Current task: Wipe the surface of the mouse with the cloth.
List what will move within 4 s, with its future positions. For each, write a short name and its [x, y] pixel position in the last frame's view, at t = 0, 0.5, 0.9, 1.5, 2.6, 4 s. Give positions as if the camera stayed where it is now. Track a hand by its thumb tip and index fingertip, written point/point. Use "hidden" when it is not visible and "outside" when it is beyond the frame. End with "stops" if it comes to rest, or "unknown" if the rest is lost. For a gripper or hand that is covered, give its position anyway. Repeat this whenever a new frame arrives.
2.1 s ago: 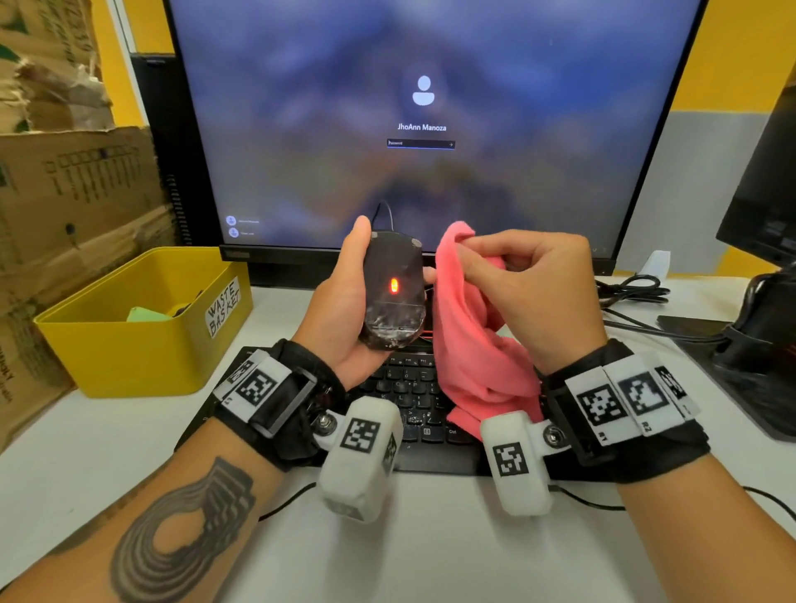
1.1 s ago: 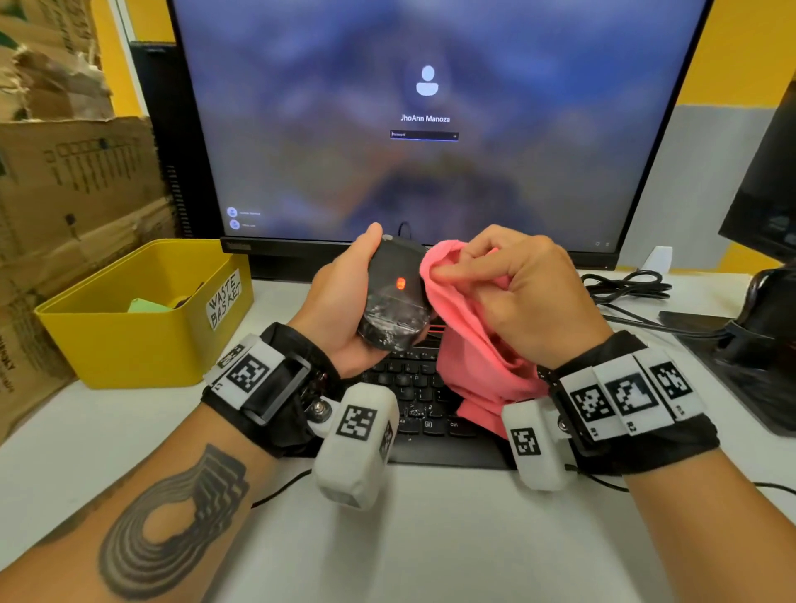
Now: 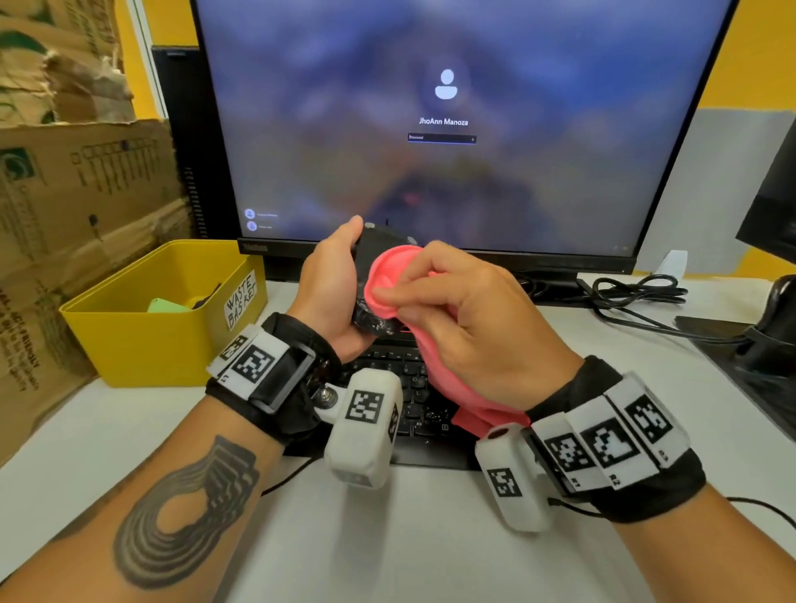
black wired computer mouse: [371, 274] [393, 286] [392, 298] [395, 280] [399, 278] [383, 262]
pink cloth: [438, 348] [452, 348] [448, 350] [468, 359] [460, 366] [462, 357]
left hand: [364, 219]/[403, 244] [384, 223]/[416, 250] [390, 226]/[420, 259] [368, 220]/[418, 247] [366, 211]/[414, 242] [336, 204]/[395, 230]
right hand: [403, 302]/[380, 294] [427, 296]/[409, 289] [419, 302]/[402, 299] [440, 309]/[423, 310] [431, 316]/[411, 324] [425, 320]/[418, 315]

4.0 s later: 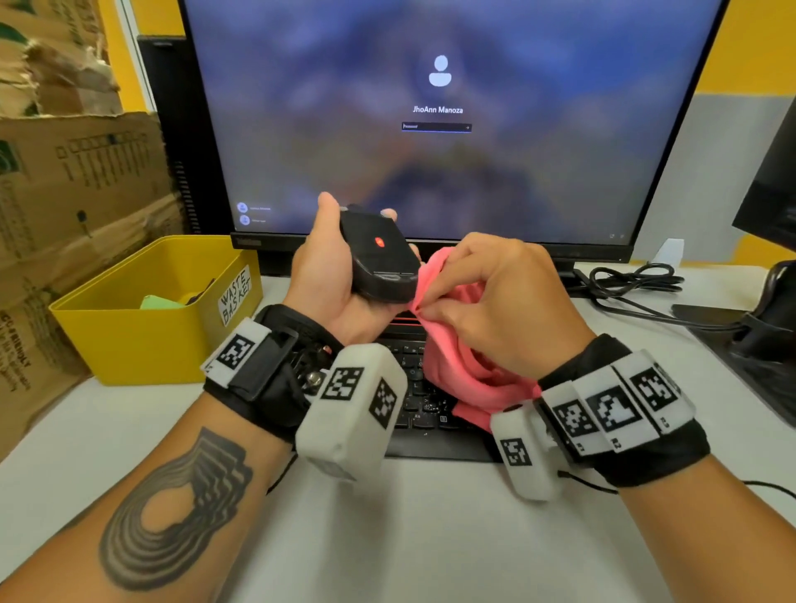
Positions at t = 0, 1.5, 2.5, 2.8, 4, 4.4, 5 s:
black wired computer mouse: [379, 254] [414, 323] [413, 310] [427, 343] [361, 270] [397, 292] [398, 302]
pink cloth: [460, 348] [466, 339] [488, 336] [502, 329] [481, 319] [473, 301] [453, 298]
left hand: [330, 195]/[391, 221] [442, 236]/[450, 278] [454, 216]/[462, 279] [495, 253]/[503, 320] [355, 195]/[393, 247] [400, 215]/[428, 268] [394, 224]/[422, 264]
right hand: [422, 311]/[415, 306] [438, 243]/[422, 231] [498, 212]/[525, 267] [550, 212]/[575, 255] [500, 235]/[486, 248] [474, 241]/[472, 212] [449, 230]/[436, 272]

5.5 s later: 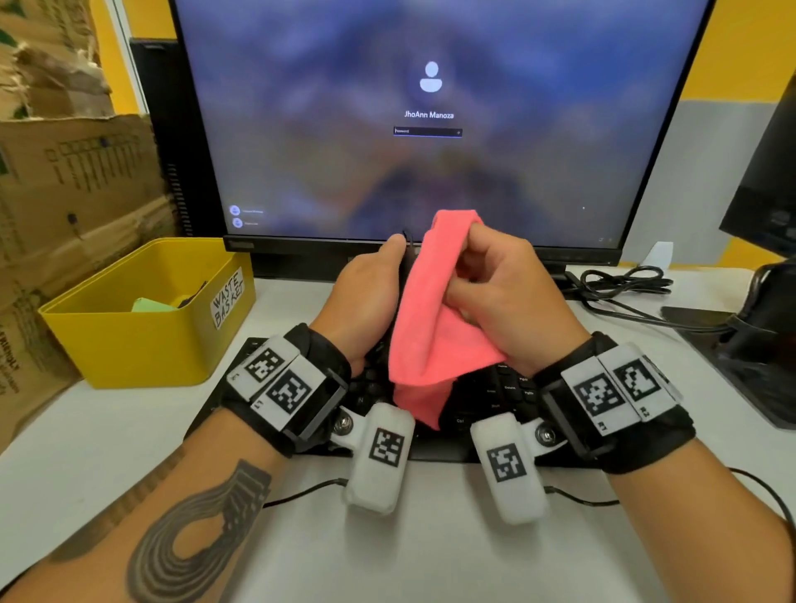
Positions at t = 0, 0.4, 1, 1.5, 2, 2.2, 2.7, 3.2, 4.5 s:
black wired computer mouse: [407, 264] [388, 287] [409, 243] [478, 235] [463, 269] [464, 274] [465, 284] [472, 284] [446, 247]
pink cloth: [430, 321] [419, 352] [404, 320] [482, 298] [455, 305] [454, 307] [484, 294] [479, 287] [456, 272]
left hand: [395, 231]/[419, 279] [381, 213]/[399, 262] [419, 204]/[427, 252] [464, 313]/[449, 326] [414, 234]/[397, 302] [410, 234]/[431, 285] [427, 291]/[453, 272] [460, 280]/[477, 306] [411, 267]/[422, 272]
right hand: [429, 282]/[430, 264] [406, 326]/[409, 305] [403, 292]/[395, 264] [482, 236]/[469, 216] [485, 217]/[477, 270] [502, 214]/[503, 274] [487, 226]/[482, 230] [506, 224]/[501, 224] [463, 294]/[475, 228]

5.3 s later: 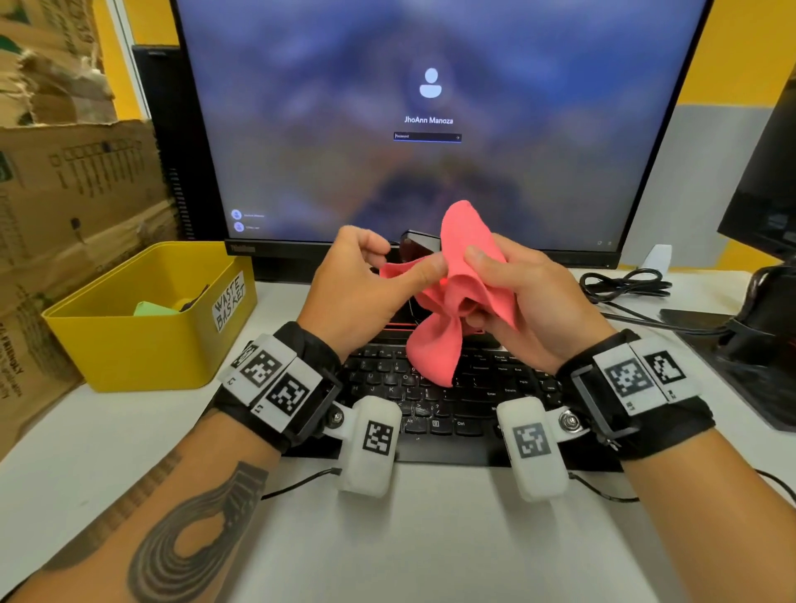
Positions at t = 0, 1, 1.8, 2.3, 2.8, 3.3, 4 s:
black wired computer mouse: [420, 251] [401, 258] [404, 283] [389, 284] [413, 290] [417, 303] [419, 318]
pink cloth: [458, 286] [447, 288] [451, 316] [433, 317] [462, 308] [473, 276] [466, 303]
left hand: [448, 256]/[392, 247] [376, 219]/[416, 248] [392, 230]/[432, 256] [386, 216]/[395, 250] [408, 228]/[418, 288] [428, 237]/[443, 280] [411, 229]/[459, 282]
right hand: [466, 251]/[448, 261] [442, 288]/[440, 239] [439, 318]/[461, 296] [416, 345]/[430, 283] [438, 292]/[446, 279] [460, 273]/[460, 250] [441, 289]/[451, 271]

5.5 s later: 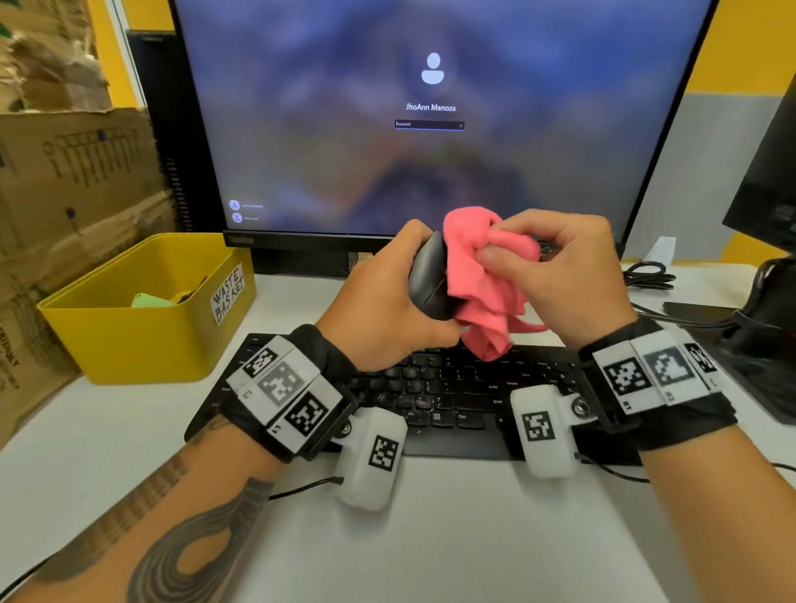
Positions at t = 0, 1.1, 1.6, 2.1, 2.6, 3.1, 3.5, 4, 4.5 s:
black wired computer mouse: [432, 276] [430, 265] [418, 280] [445, 275] [425, 277] [428, 288] [437, 265] [426, 277] [421, 254]
pink cloth: [481, 281] [500, 274] [469, 297] [501, 282] [476, 303] [481, 289] [508, 278] [470, 291] [483, 273]
left hand: [465, 327]/[437, 270] [458, 317]/[436, 258] [471, 336]/[449, 258] [468, 335]/[453, 262] [451, 330]/[450, 256] [454, 336]/[460, 235] [451, 319]/[459, 239] [447, 306]/[453, 273] [447, 289]/[436, 232]
right hand: [476, 254]/[485, 238] [501, 243]/[516, 232] [449, 284]/[455, 257] [495, 235]/[502, 222] [456, 263]/[489, 251] [457, 263]/[496, 252] [511, 219]/[533, 220] [456, 261]/[491, 260] [503, 222]/[525, 227]

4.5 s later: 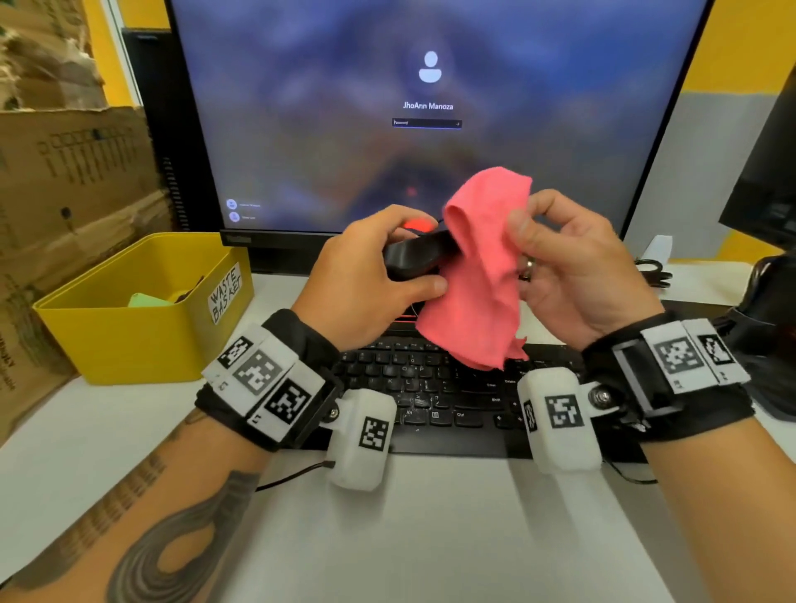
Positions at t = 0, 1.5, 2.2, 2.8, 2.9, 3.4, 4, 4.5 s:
black wired computer mouse: [419, 252] [405, 295] [399, 319] [414, 298] [396, 323] [433, 294] [422, 278] [409, 332]
pink cloth: [481, 271] [456, 273] [457, 291] [464, 283] [442, 286] [518, 263] [502, 304] [447, 305]
left hand: [445, 288]/[434, 231] [411, 228]/[444, 289] [431, 240]/[455, 287] [427, 235]/[458, 290] [435, 244]/[458, 292] [431, 240]/[456, 298] [414, 225]/[450, 278] [429, 253]/[459, 265]
right hand: [501, 221]/[522, 226] [447, 283]/[494, 263] [422, 289]/[430, 263] [432, 282]/[435, 272] [408, 301]/[408, 293] [504, 214]/[521, 180] [474, 267]/[482, 250] [422, 289]/[411, 273]

